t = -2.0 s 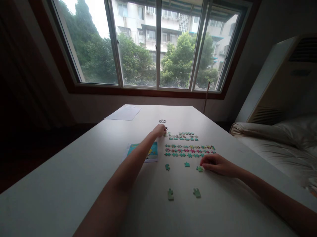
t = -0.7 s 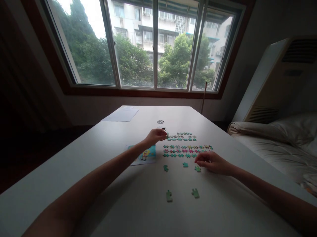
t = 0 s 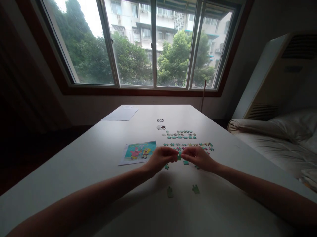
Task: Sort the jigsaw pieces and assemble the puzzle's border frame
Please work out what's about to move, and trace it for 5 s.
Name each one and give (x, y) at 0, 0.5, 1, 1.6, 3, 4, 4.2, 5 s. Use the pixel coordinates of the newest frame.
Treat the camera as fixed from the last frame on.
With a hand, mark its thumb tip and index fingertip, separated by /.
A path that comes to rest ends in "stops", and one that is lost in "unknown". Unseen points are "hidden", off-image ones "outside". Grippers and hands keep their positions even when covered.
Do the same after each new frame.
green jigsaw piece: (179, 156) (182, 155) (180, 157) (181, 156) (176, 164) (173, 165) (173, 165) (172, 168)
left hand: (180, 157)/(179, 155) (181, 156)/(181, 153) (180, 159)/(180, 155) (181, 160)/(178, 161) (164, 171)/(168, 169) (167, 175)/(173, 171) (167, 175)/(173, 171) (164, 177)/(171, 171)
right hand: (182, 157)/(182, 159) (185, 155)/(186, 159) (183, 158)/(184, 158) (184, 154)/(185, 156) (180, 163)/(181, 164) (178, 165)/(178, 165) (179, 165)/(177, 166) (198, 169)/(196, 166)

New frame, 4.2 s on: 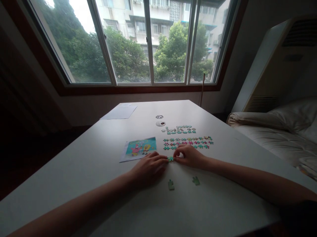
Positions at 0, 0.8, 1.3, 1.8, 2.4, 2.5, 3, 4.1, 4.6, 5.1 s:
light green jigsaw piece: (196, 160) (196, 160) (195, 162) (194, 164) (184, 166) (179, 164) (178, 163) (177, 162) stops
right hand: (176, 159)/(175, 159) (195, 161)/(193, 158) (199, 164)/(195, 161) (197, 166)/(197, 163) (186, 166)/(184, 165) (183, 165)/(180, 164) (182, 164)/(181, 163) (182, 166)/(177, 166) (182, 160)/(178, 158) (175, 127)/(173, 128)

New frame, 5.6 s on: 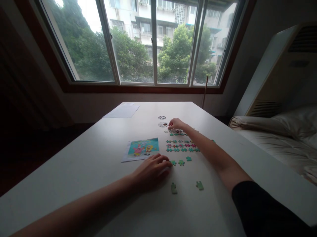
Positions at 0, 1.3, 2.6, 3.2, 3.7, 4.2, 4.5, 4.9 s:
green jigsaw piece: (169, 128) (171, 129) (182, 172) (182, 172) (182, 172) (201, 168) (206, 162) (204, 162)
right hand: (169, 128)/(170, 127) (172, 131)/(171, 129) (190, 175)/(186, 176) (191, 176)/(186, 178) (189, 176)/(185, 176) (206, 173)/(202, 175) (211, 166)/(209, 168) (202, 139)/(198, 138)

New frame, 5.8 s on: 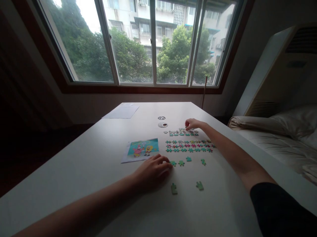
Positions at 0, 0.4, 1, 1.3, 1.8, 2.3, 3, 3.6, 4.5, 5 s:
green jigsaw piece: (187, 128) (187, 130) (211, 165) (212, 164) (211, 163) (212, 164) (180, 161) (176, 163) stops
right hand: (187, 131)/(186, 128) (185, 132)/(185, 130) (213, 160)/(210, 158) (217, 168)/(214, 162) (214, 167)/(211, 161) (215, 169)/(214, 164) (181, 163)/(180, 161) (177, 164)/(175, 162) (177, 164)/(176, 163) (176, 168)/(176, 164)

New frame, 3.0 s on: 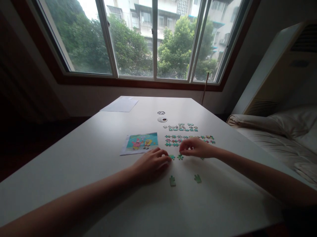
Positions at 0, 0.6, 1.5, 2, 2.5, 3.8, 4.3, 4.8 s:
green jigsaw piece: (181, 153) (176, 155) (174, 156) (174, 157) (177, 158) stops
right hand: (182, 155)/(181, 154) (178, 156)/(176, 155) (177, 156)/(176, 155) (176, 160)/(176, 156) (182, 157)/(180, 153) (181, 162)/(182, 156) (182, 161)/(181, 159) (182, 160)/(180, 161)

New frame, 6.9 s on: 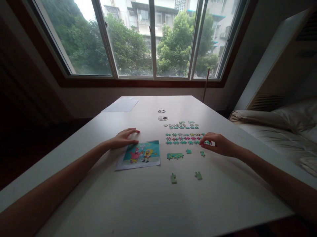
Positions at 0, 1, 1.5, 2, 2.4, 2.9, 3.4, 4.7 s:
cartoon reference picture: (140, 155) (140, 155) (141, 147) (143, 145) (143, 145) (143, 142) stops
left hand: (138, 141)/(139, 132) (137, 141)/(138, 133) (138, 136)/(138, 133) (139, 143)/(143, 140) (139, 143)/(142, 141) (140, 140)/(143, 140) (140, 140)/(143, 140) (167, 157)/(174, 159)
right hand: (203, 146)/(201, 146) (201, 148)/(200, 149) (200, 149)/(200, 150) (201, 150)/(200, 151) (200, 151)/(199, 151) (201, 150)/(199, 151) (201, 150)/(200, 151) (179, 123)/(179, 121)

